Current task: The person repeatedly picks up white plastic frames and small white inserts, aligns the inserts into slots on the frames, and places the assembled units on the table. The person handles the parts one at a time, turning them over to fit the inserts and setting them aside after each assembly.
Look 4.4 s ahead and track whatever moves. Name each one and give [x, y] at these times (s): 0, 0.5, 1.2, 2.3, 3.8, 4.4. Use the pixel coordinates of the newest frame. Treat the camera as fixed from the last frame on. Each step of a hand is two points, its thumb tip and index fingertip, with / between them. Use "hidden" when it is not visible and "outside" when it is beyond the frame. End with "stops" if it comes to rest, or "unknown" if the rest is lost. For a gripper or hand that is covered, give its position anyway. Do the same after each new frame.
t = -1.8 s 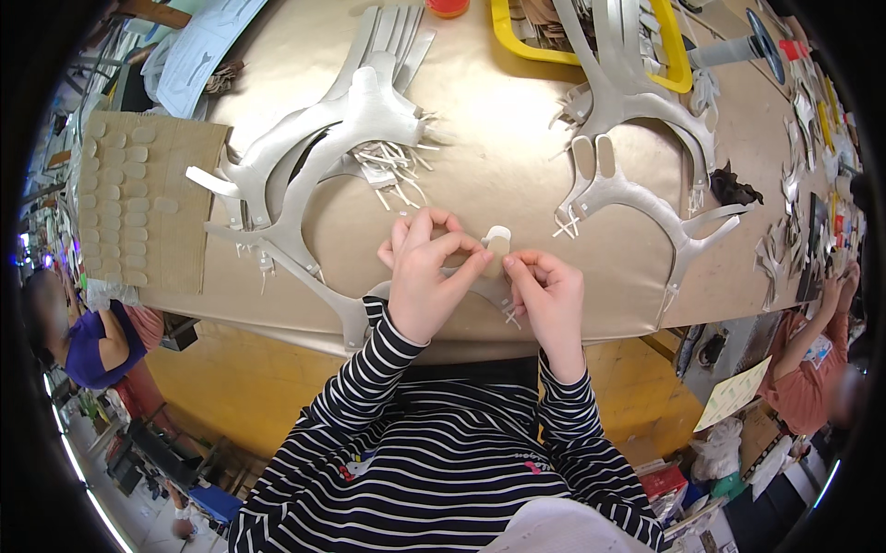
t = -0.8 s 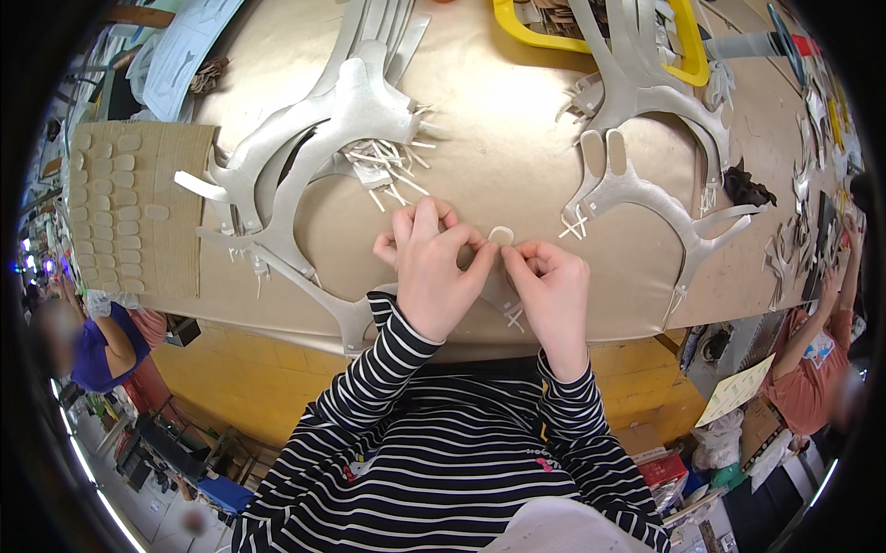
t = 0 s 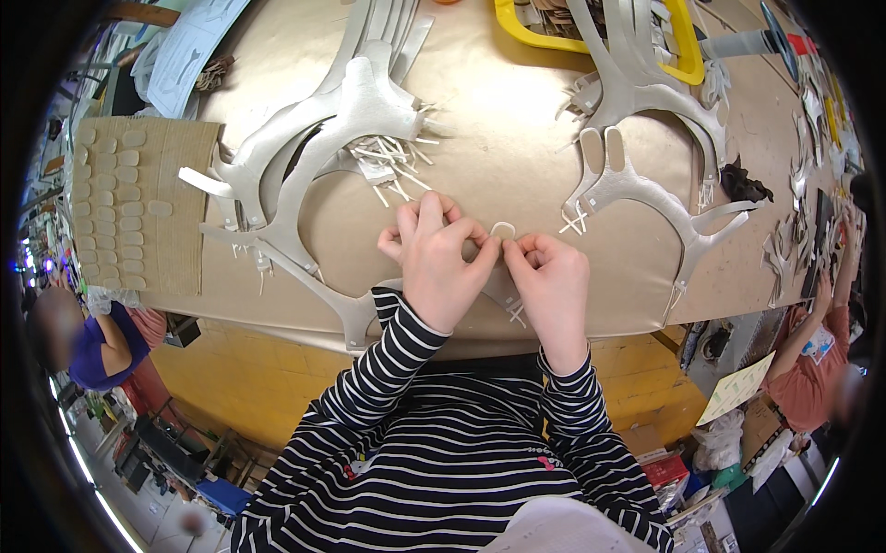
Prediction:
left hand: [488, 242]/[477, 244] [490, 244]/[478, 245] [491, 240]/[478, 243] [491, 240]/[478, 242] [487, 249]/[480, 228] [481, 248]/[475, 221]
right hand: [507, 242]/[512, 258] [512, 264]/[515, 250] [511, 261]/[509, 234] [516, 263]/[507, 233] [508, 251]/[508, 225] [505, 250]/[516, 241]

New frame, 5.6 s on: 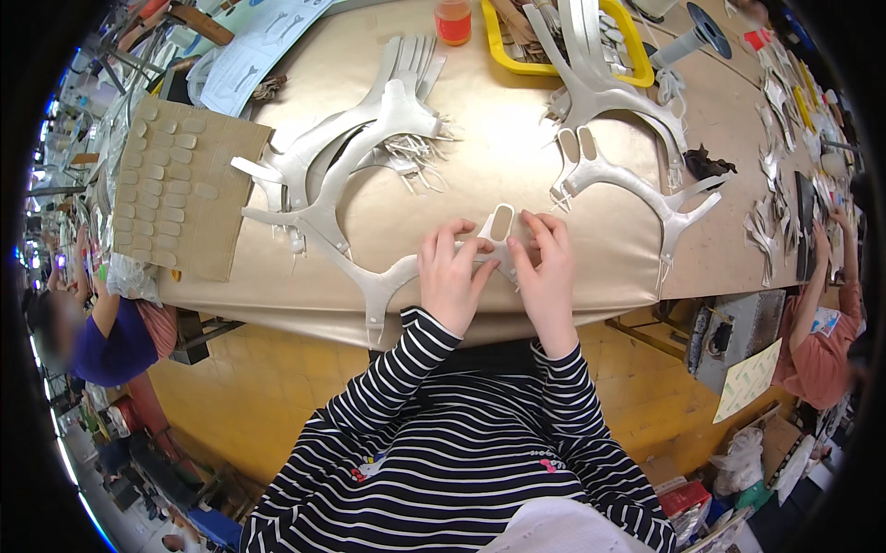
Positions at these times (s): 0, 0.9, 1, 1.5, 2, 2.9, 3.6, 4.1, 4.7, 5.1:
white branched frame piece: [407, 268] [409, 290] [409, 289] [409, 290] [408, 291] [521, 271] [520, 267] [522, 270] [630, 102] [630, 102]
small beige oval insert: [501, 223] [505, 259] [505, 258] [503, 246] [503, 245] [610, 237] [602, 232] [608, 238] [682, 122] [682, 122]
left hand: [489, 265]/[478, 229] [507, 279]/[490, 275] [508, 280]/[489, 276] [489, 250]/[494, 242] [479, 239]/[486, 228] [401, 248]/[403, 236] stops
right hand: [516, 241]/[527, 212] [508, 253]/[503, 247] [509, 252]/[503, 249] [509, 276]/[508, 274] [512, 270]/[509, 268] [611, 265]/[607, 262] [601, 259]/[600, 257] [604, 263]/[602, 240] [674, 141]/[694, 131] [570, 178]/[586, 153]

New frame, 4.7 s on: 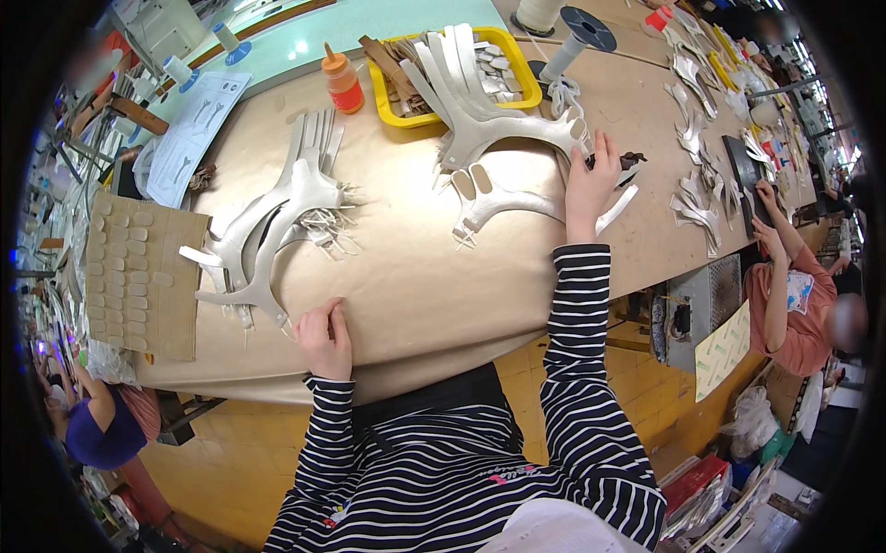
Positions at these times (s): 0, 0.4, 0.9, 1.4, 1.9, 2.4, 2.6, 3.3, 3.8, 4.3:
pair of white frames with inserts: [532, 202] [542, 204] [547, 211] [551, 233] [537, 238] stops
left hand: [335, 309]/[337, 302] [334, 309]/[336, 304] [343, 309]/[343, 303] [359, 303]/[355, 294] [192, 290]/[184, 288] [185, 265]/[184, 266] [186, 260]/[185, 263] [196, 245]/[186, 251] [200, 249]/[189, 249] [181, 262]/[178, 265]
right hand: [578, 149]/[596, 133] [477, 213]/[487, 186] [476, 203]/[484, 179] [488, 217]/[493, 213] [413, 288]/[408, 279] stops

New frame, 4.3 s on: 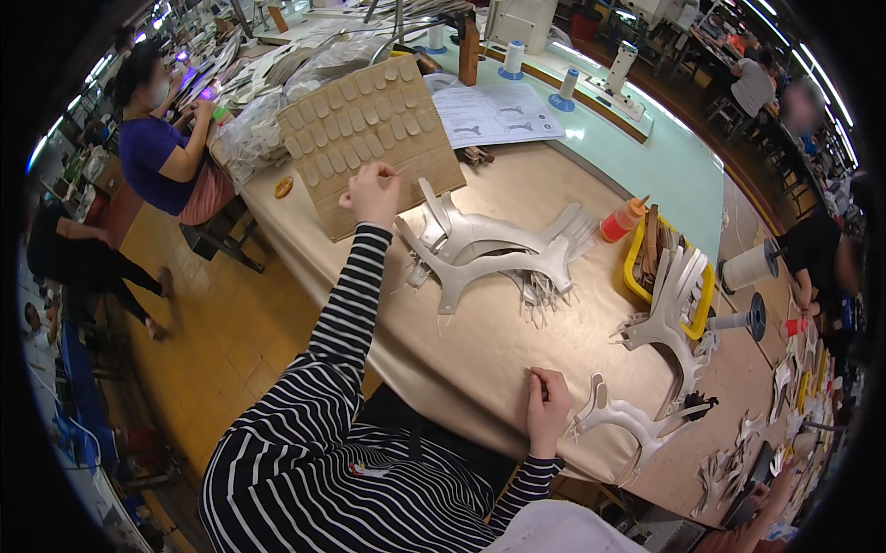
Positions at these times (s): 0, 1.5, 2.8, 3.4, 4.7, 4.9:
white branched frame piece: [503, 260] [503, 277] [476, 345] stops
small beige oval insert: [386, 178] [566, 384] [553, 397] [562, 381] stops
left hand: [398, 179]/[393, 178] [493, 288]/[504, 266] [527, 391]/[522, 383] [535, 382]/[525, 376] stops
right hand: [535, 376]/[534, 371] [549, 391]/[559, 388] [535, 408]/[538, 405] [543, 406]/[549, 398] [540, 406]/[548, 392] [541, 403]/[551, 389]

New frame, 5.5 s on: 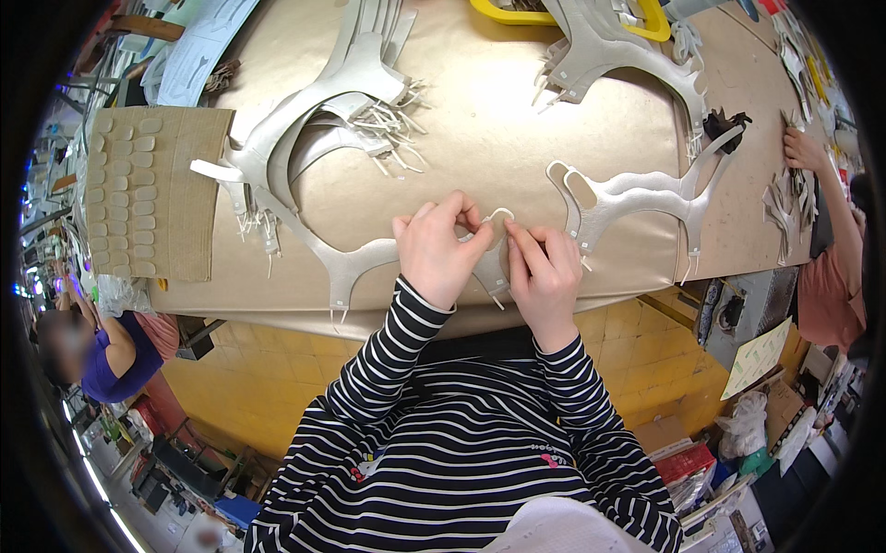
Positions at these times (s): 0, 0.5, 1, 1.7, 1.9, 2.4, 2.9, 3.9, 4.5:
white branched frame piece: [382, 250] [376, 252] [378, 250] [384, 249] [385, 251] [399, 250] [405, 250] [415, 254] [415, 254]
left hand: [488, 226]/[473, 225] [466, 247]/[468, 227] [476, 252]/[479, 238] [482, 238]/[491, 215] [478, 240]/[487, 218] [481, 237]/[490, 200] [483, 265]/[489, 202] [521, 220]/[522, 158] [506, 215]/[504, 149]
right hand: [515, 240]/[511, 223] [515, 241]/[510, 221] [516, 240]/[511, 223] [519, 242]/[515, 226] [515, 244]/[513, 227] [501, 245]/[506, 230] [500, 251]/[504, 235] [499, 269]/[504, 263] [501, 267]/[505, 261]

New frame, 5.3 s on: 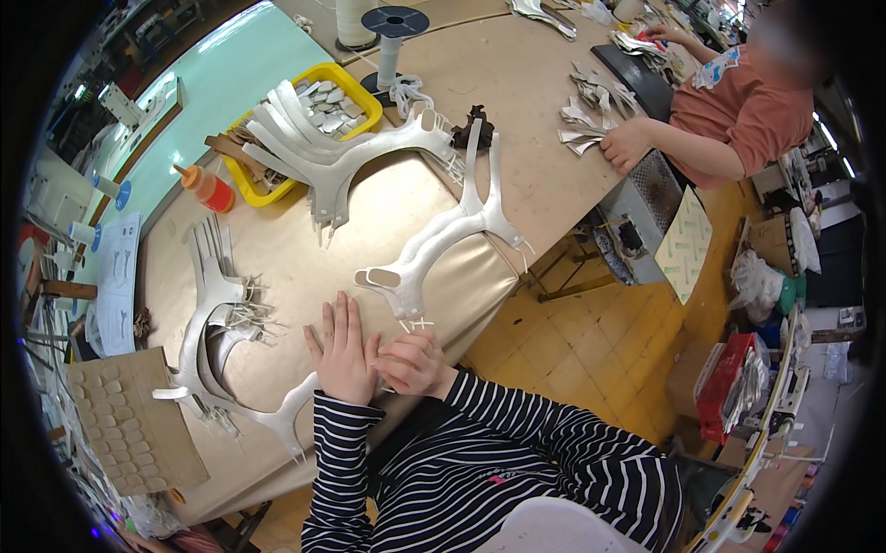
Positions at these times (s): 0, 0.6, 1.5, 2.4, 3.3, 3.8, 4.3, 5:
right hand: [379, 363]/[369, 358] [563, 100]/[591, 86] [556, 116]/[574, 109] [547, 151]/[555, 134] [545, 152]/[548, 142] [542, 151]/[552, 137] [556, 127]/[581, 117] [549, 145]/[563, 131]

